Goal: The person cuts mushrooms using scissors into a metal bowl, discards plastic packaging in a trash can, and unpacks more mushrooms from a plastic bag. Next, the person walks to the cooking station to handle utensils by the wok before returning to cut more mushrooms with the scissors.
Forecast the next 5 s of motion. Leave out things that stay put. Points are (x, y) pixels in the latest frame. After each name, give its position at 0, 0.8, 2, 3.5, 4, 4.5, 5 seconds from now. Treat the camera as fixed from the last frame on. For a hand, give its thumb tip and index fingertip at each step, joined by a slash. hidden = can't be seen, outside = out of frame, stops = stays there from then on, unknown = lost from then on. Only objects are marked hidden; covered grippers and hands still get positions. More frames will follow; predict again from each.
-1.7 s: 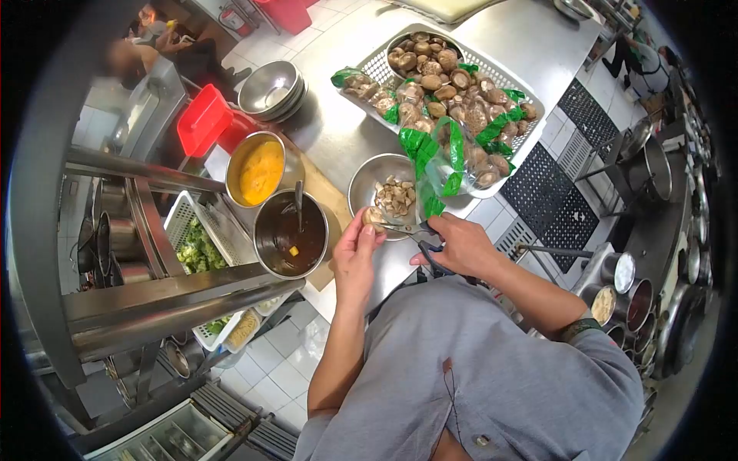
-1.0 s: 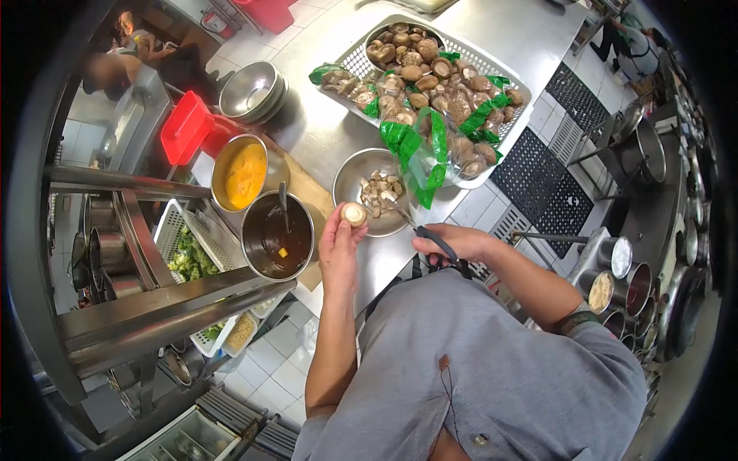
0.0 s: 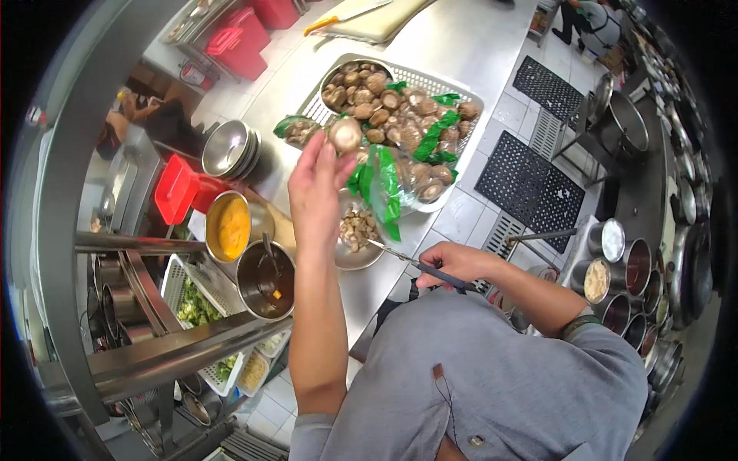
dark-handled kitchen scissors: (420, 266) (464, 192) (432, 242) (392, 256) (399, 258) (333, 244) (296, 256)
open clear and green plastic mushroom bag: (387, 184) (408, 182) (393, 187) stops
shiitake mushroom: hidden hidden (346, 227) (353, 250) (337, 252) (346, 266) (317, 280)
left hand: (326, 146)/(327, 134) (422, 198)/(419, 170) (348, 239)/(336, 220) (344, 254)/(341, 246) (327, 252)/(328, 247) (336, 255)/(337, 249) (303, 264)/(308, 262)
right hand: (416, 285)/(437, 281) (453, 207)/(452, 202) (426, 271)/(429, 245) (399, 274)/(414, 247) (393, 273)/(414, 278) (352, 257)/(348, 240) (322, 266)/(314, 250)

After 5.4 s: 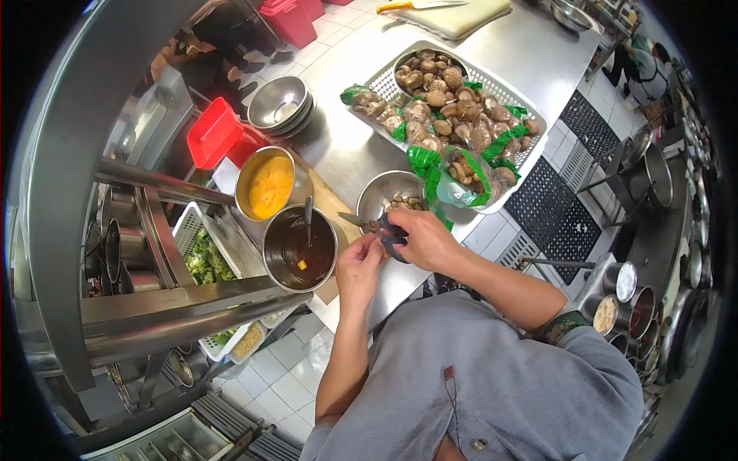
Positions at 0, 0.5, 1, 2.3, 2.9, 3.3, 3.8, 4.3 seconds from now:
dark-handled kitchen scissors: (377, 229) (409, 230) (433, 243) (523, 238) (426, 260) (418, 267) (426, 278) (441, 278)
shiitake mushroom: (379, 248) (347, 225) (385, 206) hidden hidden hidden hidden hidden
shiitake mushroom: hidden hidden hidden hidden (377, 241) (379, 245) (381, 241) (394, 231)
left hand: (378, 240)/(378, 235) (332, 230)/(334, 221) (368, 211)/(368, 202) (465, 162)/(460, 157) (367, 247)/(369, 238) (372, 250)/(375, 245) (369, 244)/(374, 236) (380, 230)/(386, 224)
right hand: (392, 244)/(394, 229) (403, 255)/(416, 243) (430, 269)/(446, 255) (521, 260)/(525, 256) (427, 287)/(450, 262) (417, 294)/(440, 274) (416, 297)/(433, 295) (433, 294)/(454, 297)

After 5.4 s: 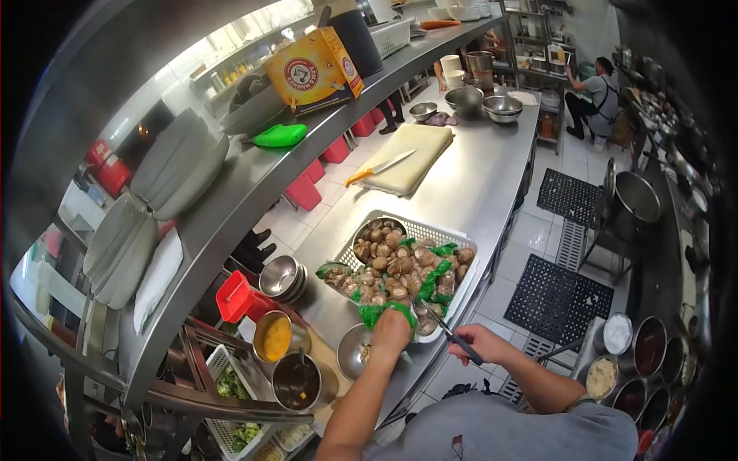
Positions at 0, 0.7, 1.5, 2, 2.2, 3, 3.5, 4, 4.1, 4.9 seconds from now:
dark-handled kitchen scissors: (450, 335) (390, 375) (397, 381) (397, 377) (419, 369) (469, 332) (432, 356) (423, 361) (418, 378) (390, 380)
shiitake mushroom: hidden (352, 371) (351, 372) (353, 362) (351, 334) hidden hidden hidden hidden hidden
shiitake mushroom: hidden hidden hidden hidden hidden hidden hidden (383, 337) (357, 349) (358, 371)
left hand: (404, 316)/(406, 309) (346, 377)/(350, 367) (343, 375)/(346, 369) (344, 366)/(348, 357) (342, 336)/(345, 327) (427, 325)/(424, 319) (392, 329)/(385, 323) (391, 345)/(377, 330) (359, 357)/(356, 345) (358, 376)/(360, 366)
right hand: (448, 350)/(453, 353) (396, 396)/(408, 374) (395, 396)/(406, 393) (398, 393)/(410, 386) (418, 384)/(433, 380) (463, 347)/(467, 350) (429, 375)/(433, 368) (419, 382)/(424, 375) (413, 396)/(425, 385) (391, 397)/(409, 380)

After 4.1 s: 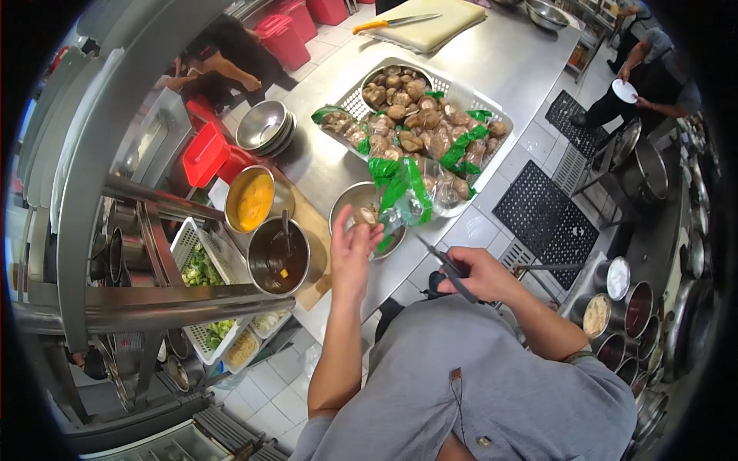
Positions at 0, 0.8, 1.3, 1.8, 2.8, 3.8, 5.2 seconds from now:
dark-handled kitchen scissors: (444, 263) (400, 260) (408, 263) (412, 261) (488, 227) (500, 167) (491, 161)
open clear and green plastic mushroom bag: (413, 195) (413, 195) (413, 195) (413, 195) (428, 188) (443, 188) (437, 198)
shiitake mushroom: (367, 216) (361, 246) (354, 242) (360, 233) hidden hidden hidden
left hand: (369, 227)/(364, 210) (362, 252)/(364, 239) (346, 248)/(347, 239) (349, 239)/(349, 228) (422, 172)/(421, 172) (471, 189)/(462, 165) (452, 187)/(448, 174)
right hand: (438, 287)/(449, 274) (401, 283)/(423, 263) (408, 284)/(421, 277) (411, 280)/(428, 274) (485, 249)/(490, 250) (486, 184)/(494, 175) (472, 176)/(479, 174)

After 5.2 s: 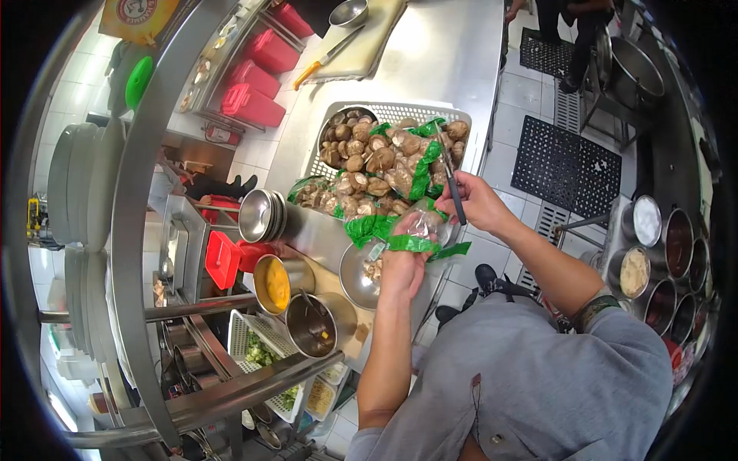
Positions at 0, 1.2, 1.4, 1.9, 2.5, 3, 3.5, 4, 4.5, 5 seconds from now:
dark-handled kitchen scissors: (452, 181) (395, 301) (397, 301) (409, 301) (411, 300) (465, 273) (468, 279) (399, 298) (408, 299) (412, 301)
shiitake mushroom: hidden hidden hidden hidden hidden hidden (392, 242) (364, 300) stops
left hand: (421, 228)/(417, 213) (347, 313)/(359, 300) (357, 312)/(368, 300) (355, 309)/(362, 298) (350, 305)/(356, 294) (394, 240)/(389, 239) (392, 248)/(384, 239) (358, 308)/(358, 299) stops
right hand: (438, 207)/(446, 199) (408, 319)/(414, 292) (410, 318)/(416, 292) (410, 320)/(429, 310) (414, 319)/(432, 305) (475, 294)/(482, 289) (476, 309)/(473, 294) (414, 318)/(421, 288) (404, 316)/(425, 312) (418, 323)/(431, 305)

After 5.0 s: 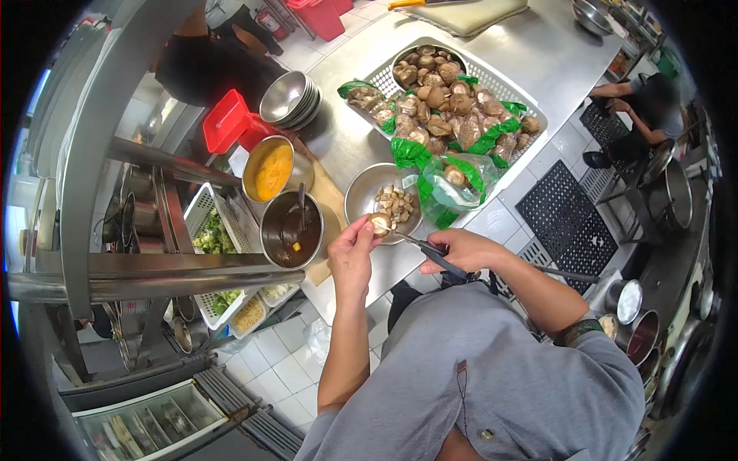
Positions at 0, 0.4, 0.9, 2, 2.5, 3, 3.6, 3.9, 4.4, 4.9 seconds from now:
dark-handled kitchen scissors: (424, 248) (456, 246) (496, 255) (423, 236) (414, 239) (413, 239) (419, 247) (428, 244) (474, 249) (503, 260)
shiitake mushroom: (379, 224) (391, 170) hidden hidden hidden hidden hidden hidden hidden hidden
shiitake mushroom: hidden hidden hidden (377, 217) (366, 223) (374, 225) (372, 224) (380, 221) (431, 115) hidden
left hand: (368, 223)/(369, 217) (381, 165)/(381, 158) (458, 172)/(456, 169) (371, 222)/(370, 216) (364, 229)/(357, 222) (373, 231)/(368, 224) (365, 227)/(364, 219) (371, 222)/(371, 211) (413, 114)/(402, 109) (475, 174)/(467, 170)
right hand: (422, 273)/(440, 262) (453, 265)/(467, 267) (494, 274)/(499, 275) (429, 267)/(450, 238) (418, 266)/(440, 242) (414, 265)/(436, 242) (415, 267)/(434, 265) (423, 265)/(444, 258) (471, 268)/(484, 273) (496, 274)/(502, 281)

